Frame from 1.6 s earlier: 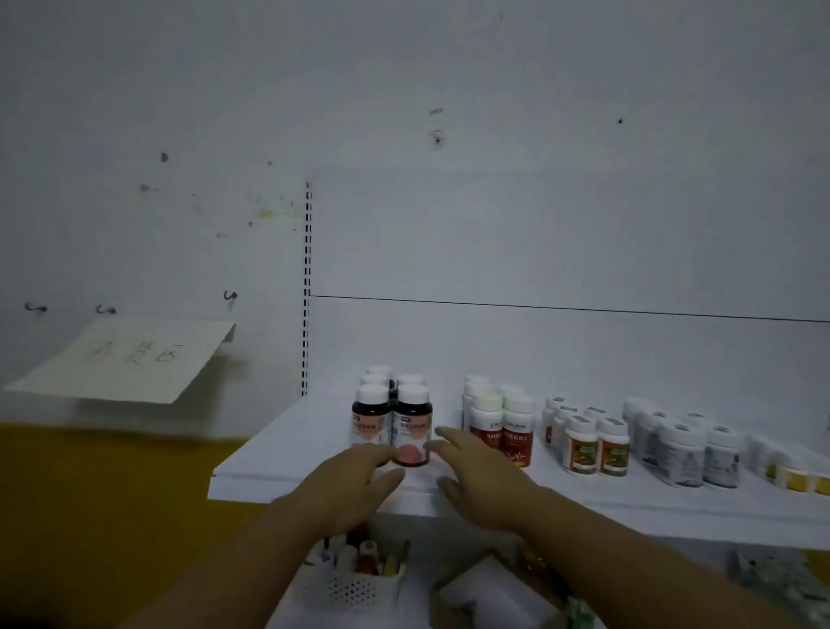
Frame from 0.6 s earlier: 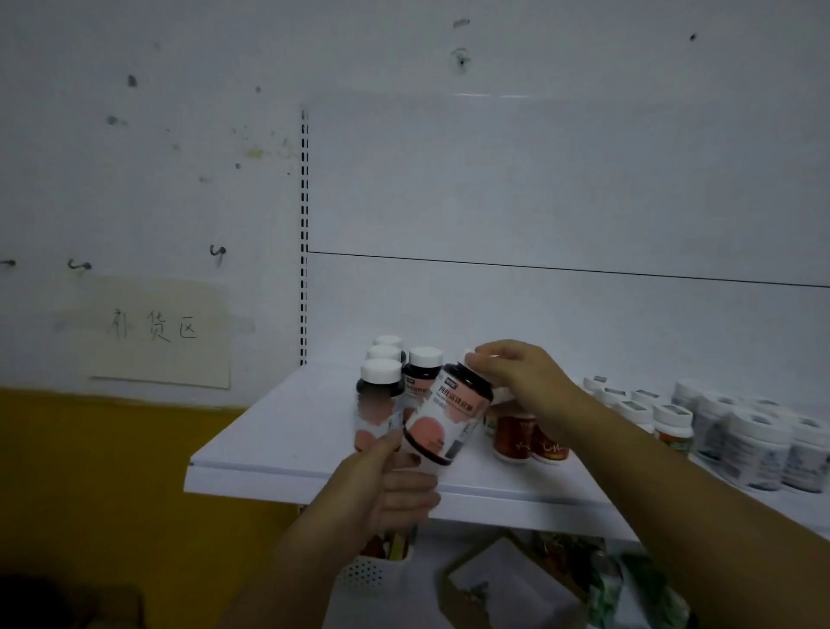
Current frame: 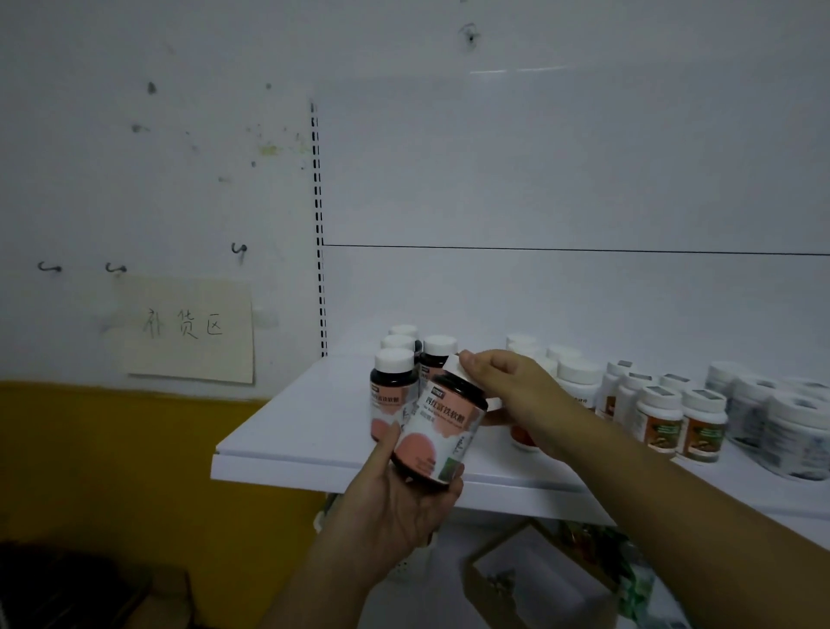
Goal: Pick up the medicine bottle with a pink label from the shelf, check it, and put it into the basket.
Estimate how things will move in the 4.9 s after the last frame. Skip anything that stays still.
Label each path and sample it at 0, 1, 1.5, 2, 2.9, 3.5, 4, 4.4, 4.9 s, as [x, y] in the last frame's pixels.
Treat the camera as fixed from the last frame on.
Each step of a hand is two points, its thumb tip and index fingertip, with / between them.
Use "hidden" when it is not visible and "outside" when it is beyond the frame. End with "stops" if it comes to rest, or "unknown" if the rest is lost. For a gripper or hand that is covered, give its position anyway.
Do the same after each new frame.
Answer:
dark medicine bottle with pink label: [441, 425] [449, 427] [449, 419] [453, 414] [442, 397] stops
dark medicine bottle with pink label: [393, 397] [393, 397] [393, 397] [393, 397] [396, 397] [374, 400] [419, 412] [412, 422] [415, 406]
left hand: [400, 419]/[443, 436] [421, 431]/[447, 433] [452, 449]/[434, 423] [455, 445]/[442, 421] [405, 366]/[394, 353] [371, 335]/[360, 351] [392, 340]/[397, 362] [407, 358]/[402, 374] [388, 348]/[389, 354]
right hand: [459, 348]/[453, 373] [458, 373]/[446, 379] [459, 374]/[446, 377] [445, 412]/[453, 370] [435, 413]/[460, 394] [415, 388]/[401, 403] [445, 390]/[391, 418] [424, 417]/[401, 403] [439, 406]/[411, 401]

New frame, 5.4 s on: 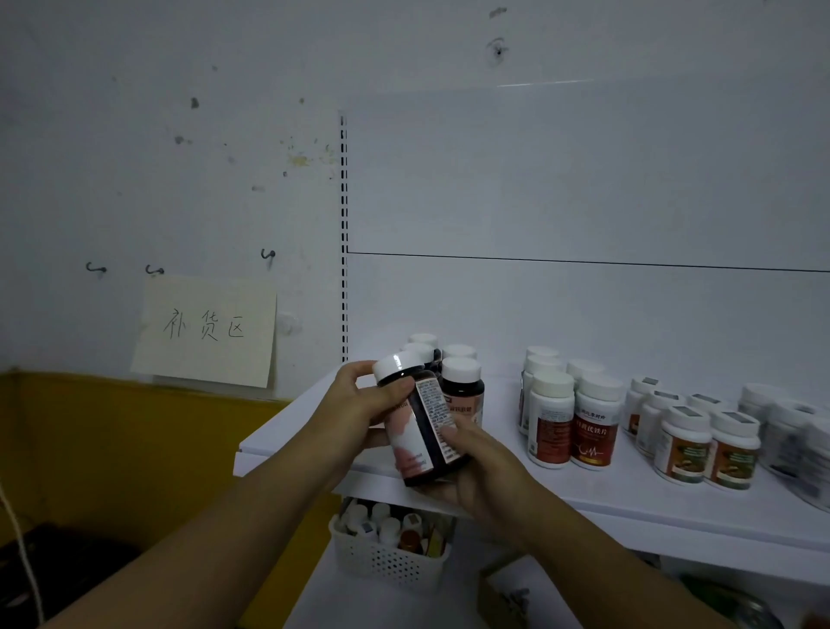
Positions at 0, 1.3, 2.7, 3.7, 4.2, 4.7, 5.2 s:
dark medicine bottle with pink label: [420, 420] [400, 406] [403, 399] stops
dark medicine bottle with pink label: [458, 354] [458, 354] [443, 307] [445, 389] [454, 400] [455, 395] [470, 304]
left hand: [409, 381]/[398, 366] [409, 412]/[393, 365] [382, 376]/[371, 348] [415, 405]/[440, 400] [441, 423]/[450, 409] [461, 425]/[426, 386] [439, 354]/[421, 316]
right hand: [433, 430]/[414, 409] [457, 373]/[459, 346] [455, 242]/[466, 260] [460, 317]/[452, 343] [454, 331]/[448, 343] [468, 332]/[456, 331] [505, 237]/[491, 263]

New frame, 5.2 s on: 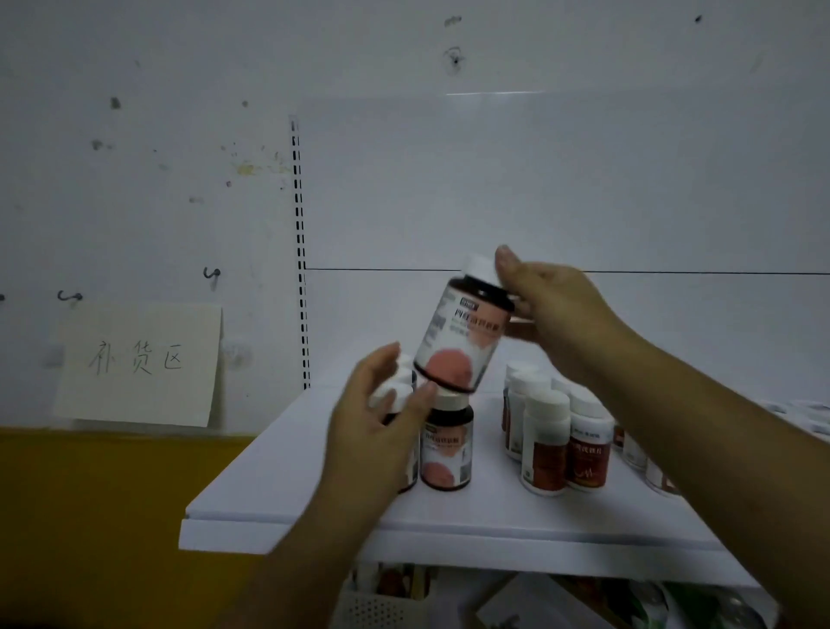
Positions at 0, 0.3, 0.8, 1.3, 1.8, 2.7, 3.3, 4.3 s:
dark medicine bottle with pink label: [464, 328] [458, 321] [439, 380] stops
dark medicine bottle with pink label: [392, 377] [392, 377] [392, 377] [392, 377] [390, 380] [415, 351] [426, 402] [454, 428]
left hand: [430, 387]/[406, 343] [392, 397]/[387, 375] [386, 402]/[390, 392] [428, 455]/[375, 389] [425, 453]/[377, 393] [418, 389]/[378, 345] [381, 418]/[429, 415] [461, 466]/[424, 431]
right hand: [496, 251]/[479, 279] [465, 272]/[472, 269] [433, 363]/[438, 355] [433, 356]/[435, 354] [367, 378]/[395, 371] [414, 274]/[449, 287] [419, 301]/[429, 340] [440, 344]/[444, 377]

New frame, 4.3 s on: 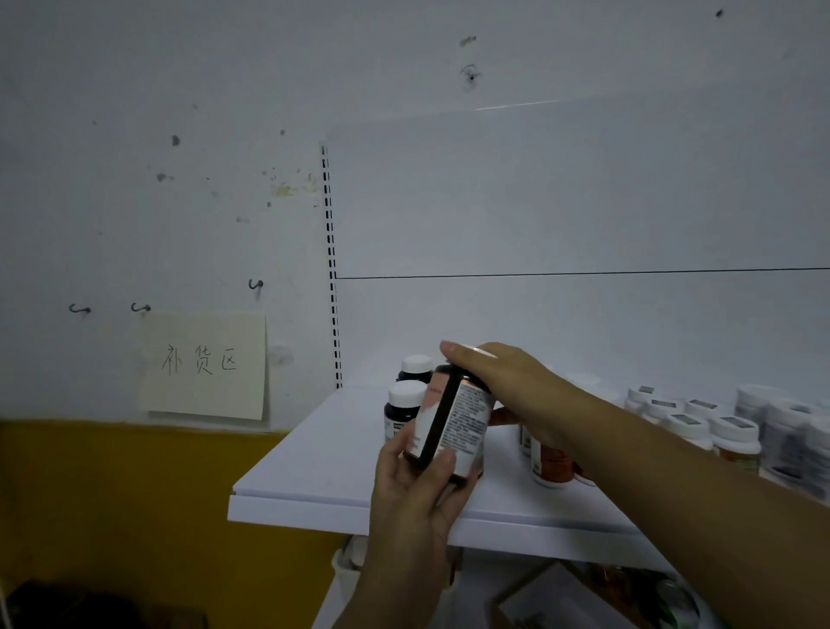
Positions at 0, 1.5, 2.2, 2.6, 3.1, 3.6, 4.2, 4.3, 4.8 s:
dark medicine bottle with pink label: [453, 418] [452, 326] [397, 333] [398, 350] [408, 376] [414, 382] stops
dark medicine bottle with peeling pink label: [415, 371] [415, 371] [415, 371] [412, 367] [410, 363] [407, 359] [385, 323] [366, 311] [430, 318]
left hand: [456, 449]/[430, 422] [449, 342]/[429, 303] [389, 345]/[395, 314] [391, 357]/[394, 331] [396, 402]/[403, 373] [399, 421]/[405, 393] [366, 357]/[356, 336] [359, 338]/[344, 314] [411, 349]/[420, 326]
right hand: [440, 343]/[447, 373] [471, 255]/[458, 265] [398, 293]/[400, 293] [399, 307]/[401, 310] [405, 350]/[410, 346] [405, 348]/[417, 348] [401, 290]/[404, 294] [393, 277]/[391, 280] [464, 270]/[461, 278]

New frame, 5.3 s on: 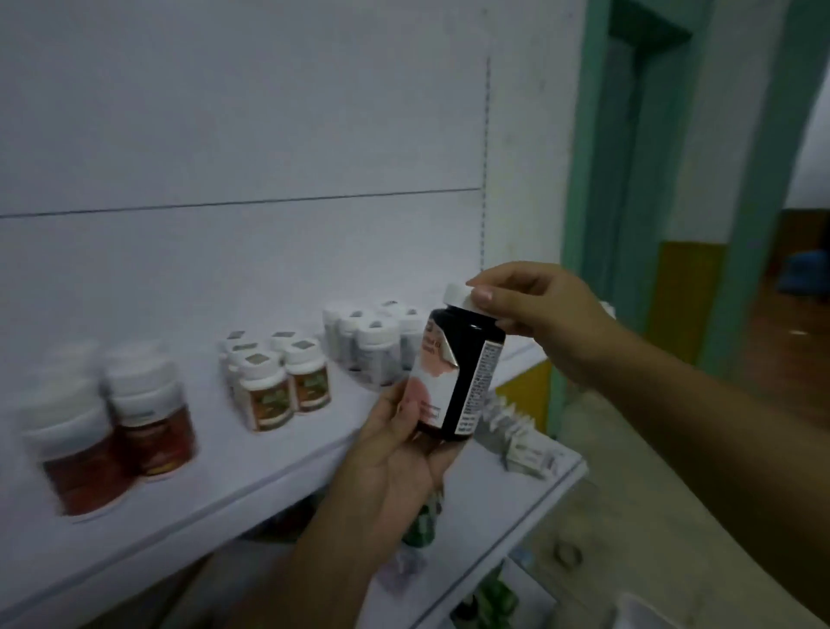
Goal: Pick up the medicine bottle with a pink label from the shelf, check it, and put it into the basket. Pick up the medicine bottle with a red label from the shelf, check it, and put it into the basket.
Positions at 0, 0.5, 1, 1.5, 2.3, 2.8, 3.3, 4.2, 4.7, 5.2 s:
dark medicine bottle with peeling pink label: [455, 366] [682, 542] [661, 623] [649, 621] hidden hidden hidden hidden hidden hidden
white medicine bottle with red label: [152, 412] [152, 412] [152, 412] [152, 412] [152, 412] [152, 412] [176, 428] [38, 549] outside outside
left hand: [440, 409]/[436, 366] [642, 544]/[649, 548] [624, 602]/[627, 590] [645, 584]/[638, 552] [501, 392]/[491, 349] [206, 461]/[220, 422] [63, 487]/[84, 478] [112, 576]/[87, 521] [106, 596]/[84, 533] [90, 610]/[134, 522]
right hand: [475, 298]/[468, 297] [702, 521]/[708, 509] [663, 616]/[670, 603] [653, 626]/[649, 586] [490, 462]/[463, 428] [217, 417]/[202, 369] [200, 374]/[204, 360] [151, 455]/[155, 422] [162, 451]/[167, 419] [197, 438]/[158, 435]

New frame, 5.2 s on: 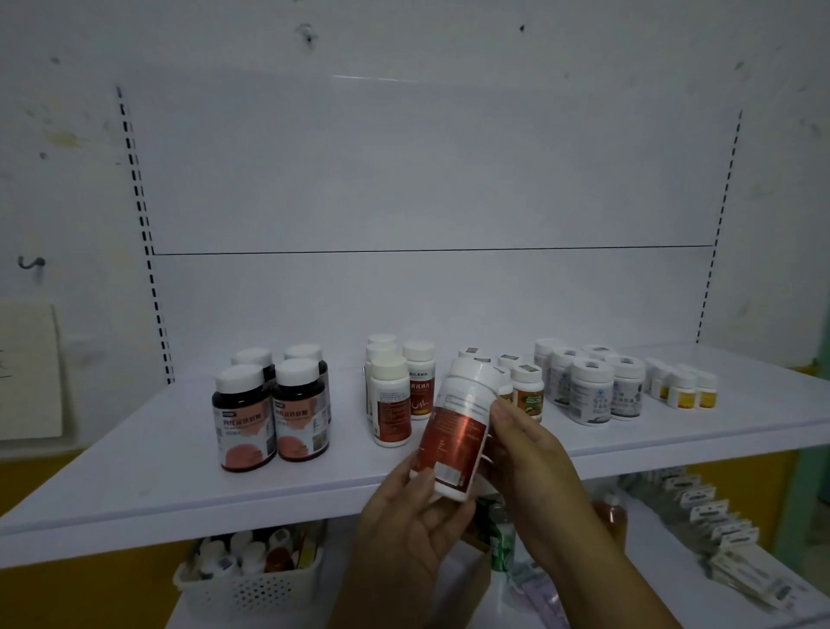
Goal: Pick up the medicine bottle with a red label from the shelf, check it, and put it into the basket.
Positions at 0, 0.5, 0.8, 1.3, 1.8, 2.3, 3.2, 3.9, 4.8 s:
white medicine bottle with red label: [458, 429] [460, 409] [451, 390] [424, 377] stops
white medicine bottle with red label: [390, 401] [390, 401] [390, 401] [391, 400] [397, 404] [418, 404] [419, 400] [415, 392] [391, 388]
left hand: [439, 477]/[443, 444] [457, 470]/[433, 433] [432, 436]/[415, 407] [411, 423]/[384, 385] [416, 428]/[391, 391] [431, 418]/[416, 390] [431, 398]/[408, 376] [408, 387]/[393, 375] [405, 411]/[376, 373]
right hand: [491, 402]/[464, 396] [473, 419]/[467, 393] [449, 412]/[456, 382] [423, 407]/[427, 379] [436, 400]/[446, 371] [442, 412]/[410, 411] [431, 434]/[424, 408] [437, 415]/[423, 400] [419, 419]/[415, 378]

